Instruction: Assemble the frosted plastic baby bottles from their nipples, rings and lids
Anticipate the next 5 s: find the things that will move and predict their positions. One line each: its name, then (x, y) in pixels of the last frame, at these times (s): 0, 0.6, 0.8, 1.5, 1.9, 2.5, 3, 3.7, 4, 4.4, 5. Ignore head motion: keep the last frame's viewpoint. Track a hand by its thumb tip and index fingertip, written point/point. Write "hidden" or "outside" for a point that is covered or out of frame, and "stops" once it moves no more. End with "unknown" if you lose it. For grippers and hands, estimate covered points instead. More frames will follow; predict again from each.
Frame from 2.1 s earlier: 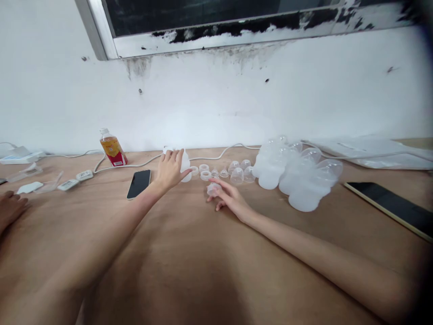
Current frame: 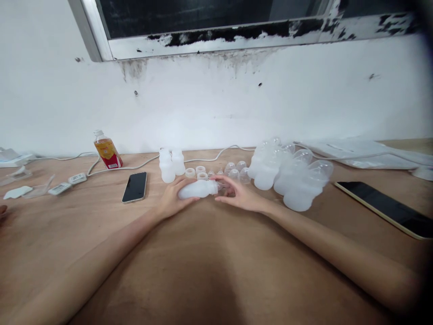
frosted baby bottle: (194, 190) (197, 191) (200, 193) (195, 189) (191, 187) (192, 187) (193, 189) (194, 193) (194, 197) (194, 201) (208, 193)
bottle ring with nipple: (214, 187) (215, 188) (217, 191) (213, 182) (203, 175) (204, 175) (208, 181) (211, 186) (210, 190) (211, 193) (225, 185)
clear dome lid: (245, 175) (245, 175) (245, 175) (243, 171) (243, 177) (218, 195) (226, 180) (221, 185) (221, 188) (220, 192) (233, 183)
left hand: (199, 199)/(198, 181) (199, 200)/(199, 182) (198, 202)/(201, 184) (196, 199)/(192, 182) (189, 191)/(190, 183) (190, 190)/(191, 183) (195, 193)/(193, 185) (197, 199)/(197, 185) (197, 198)/(198, 191) (197, 198)/(199, 197) (192, 189)/(199, 188)
right hand: (216, 196)/(211, 180) (217, 196)/(212, 183) (215, 187)/(215, 190) (238, 166)/(235, 164) (246, 178)/(243, 171) (216, 197)/(215, 192) (234, 176)/(230, 174) (219, 192)/(216, 179) (218, 196)/(213, 182) (217, 201)/(211, 186) (229, 197)/(218, 180)

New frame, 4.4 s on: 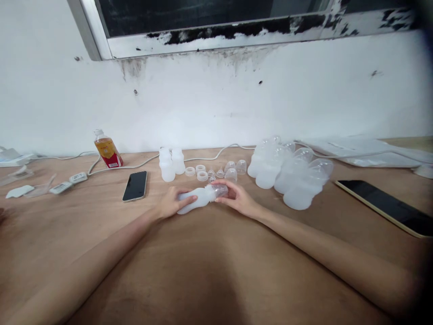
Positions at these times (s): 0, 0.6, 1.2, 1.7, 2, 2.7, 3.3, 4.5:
frosted baby bottle: (194, 200) (208, 191) (269, 193) (277, 187) stops
bottle ring with nipple: (210, 192) (225, 184) (284, 174) (286, 169) (285, 167) stops
clear dome lid: (220, 190) (232, 182) (289, 168) (290, 164) (289, 162) stops
frosted screw ring: (202, 176) (202, 176) (202, 176) (202, 176) (202, 176) (202, 176) (202, 176) (197, 185)
clear silicone nipple: (212, 178) (212, 178) (212, 178) (212, 178) (212, 178) (212, 178) (212, 178) (216, 196)
left hand: (197, 197)/(199, 196) (191, 188)/(199, 187) (191, 188)/(199, 192) (193, 189)/(199, 192) (193, 189)/(200, 192) (203, 214)/(209, 196) (202, 205)/(207, 197) (202, 191)/(200, 177)
right hand: (217, 200)/(211, 185) (228, 196)/(218, 178) (286, 175)/(277, 163) (287, 173)/(280, 163) (285, 169)/(280, 159) (209, 208)/(202, 193) (210, 208)/(203, 197) (217, 197)/(213, 195)

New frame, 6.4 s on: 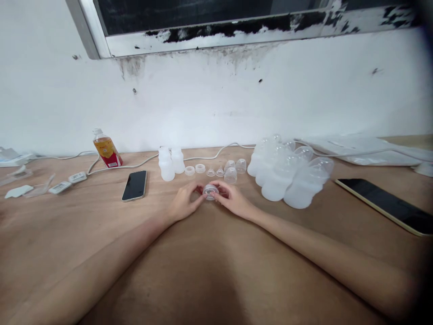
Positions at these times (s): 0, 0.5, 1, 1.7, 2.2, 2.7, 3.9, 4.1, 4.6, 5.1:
frosted baby bottle: (166, 166) (166, 166) (166, 166) (166, 166) (166, 166) (166, 166) (166, 166) (166, 166) (203, 186) (196, 181)
frosted screw ring: (210, 193) (211, 197) (211, 197) (209, 194) (207, 194) (208, 195) (212, 188) (213, 187) (217, 185) (218, 179)
clear silicone nipple: (210, 190) (211, 194) (211, 195) (209, 192) (207, 193) (208, 193) (213, 190) (214, 189) (218, 186) (222, 176)
left hand: (206, 196)/(207, 189) (208, 199)/(208, 197) (208, 194)/(208, 196) (210, 197)/(206, 193) (208, 198)/(204, 195) (206, 198)/(207, 193) (172, 165)/(154, 153) (170, 170)/(157, 163) (205, 194)/(199, 184) (199, 192)/(196, 179)
right hand: (211, 193)/(207, 188) (213, 194)/(204, 192) (213, 193)/(204, 190) (212, 195)/(204, 188) (212, 197)/(202, 189) (212, 197)/(202, 189) (213, 189)/(206, 179) (214, 186)/(209, 178) (219, 179)/(215, 174) (222, 179)/(221, 171)

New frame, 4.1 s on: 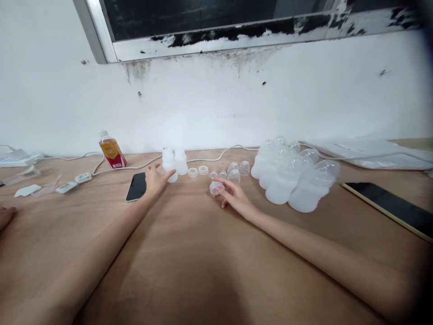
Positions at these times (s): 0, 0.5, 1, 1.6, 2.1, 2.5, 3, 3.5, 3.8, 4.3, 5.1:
frosted baby bottle: (170, 167) (207, 188) (200, 183) (202, 189) (198, 196) (204, 196) (204, 198) (203, 195) (206, 196) (202, 188) (198, 185)
frosted screw ring: (216, 189) (220, 187) (222, 181) (219, 185) (218, 194) (221, 194) (221, 196) (219, 192) (220, 197) (216, 182) (211, 177)
clear silicone nipple: (217, 190) (222, 188) (225, 178) (225, 182) (225, 193) (225, 193) (225, 192) (226, 192) (224, 187) (222, 179) (216, 172)
clear dome lid: (234, 177) (234, 177) (234, 177) (234, 177) (234, 177) (234, 177) (234, 177) (234, 177) (234, 177) (228, 185) (218, 197)
left hand: (173, 171)/(160, 164) (208, 195)/(202, 185) (202, 194)/(199, 180) (203, 197)/(204, 182) (202, 193)/(203, 190) (206, 204)/(209, 186) (206, 205)/(209, 187) (205, 204)/(208, 185) (204, 203)/(207, 187) (203, 197)/(201, 181) (201, 191)/(199, 180)
right hand: (217, 188)/(212, 180) (222, 181)/(219, 176) (225, 181)/(224, 173) (222, 187)/(223, 180) (219, 194)/(217, 191) (222, 184)/(221, 200) (219, 189)/(222, 199) (218, 197)/(215, 188) (215, 191)/(219, 196) unknown

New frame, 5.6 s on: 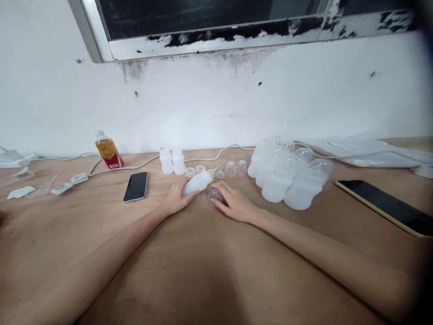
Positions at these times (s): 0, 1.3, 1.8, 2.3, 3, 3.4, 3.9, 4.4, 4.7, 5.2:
frosted baby bottle: (196, 184) (199, 193) (196, 199) (233, 176) (246, 172) stops
frosted screw ring: (208, 176) (214, 186) (215, 183) (238, 163) (247, 159) (251, 157) stops
clear silicone nipple: (214, 172) (220, 182) (222, 178) (240, 157) (249, 153) (253, 151) stops
clear dome lid: (215, 196) (222, 182) (225, 176) (241, 157) (251, 151) stops
frosted screw ring: (200, 168) (200, 168) (200, 168) (200, 168) (200, 168) (200, 168) (200, 168) (200, 168) (201, 171) (201, 187)
left hand: (199, 191)/(196, 180) (204, 200)/(203, 185) (197, 187)/(210, 194) (208, 200)/(208, 189) (208, 201)/(209, 195) (205, 220)/(209, 195) (204, 220)/(209, 194) (204, 187)/(207, 183) (206, 180)/(207, 174) (203, 195)/(206, 190)
right hand: (215, 200)/(209, 188) (221, 189)/(218, 177) (223, 188)/(217, 172) (234, 168)/(234, 154) (241, 154)/(254, 149) (216, 205)/(208, 185) (214, 221)/(205, 201) (215, 192)/(212, 181) (215, 175)/(221, 165) (220, 174)/(218, 176)

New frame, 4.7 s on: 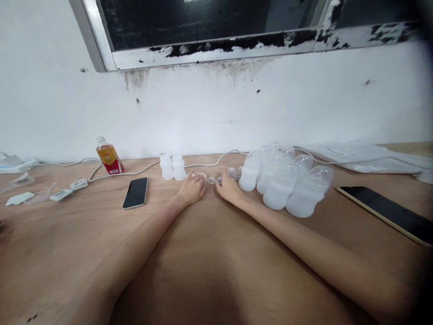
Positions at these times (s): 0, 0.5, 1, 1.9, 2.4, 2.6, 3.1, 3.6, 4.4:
frosted screw ring: (202, 177) (201, 194) (200, 199) (201, 192) (205, 198) (205, 197) (206, 197) (210, 200) (210, 202)
clear silicone nipple: (220, 180) (219, 184) (215, 202) (221, 191) (208, 196) (208, 195) (207, 195) (211, 198) (210, 200)
left hand: (206, 186)/(207, 180) (203, 201)/(207, 196) (204, 202)/(204, 189) (202, 198)/(198, 187) (209, 206)/(207, 191) (209, 205)/(206, 191) (209, 205)/(205, 192) (211, 209)/(211, 198) (206, 202)/(205, 198)
right hand: (216, 181)/(222, 171) (220, 180)/(218, 182) (213, 205)/(211, 200) (217, 194)/(217, 187) (215, 200)/(207, 194) (215, 200)/(206, 197) (216, 202)/(204, 198) (209, 204)/(206, 191) (212, 199)/(204, 194)

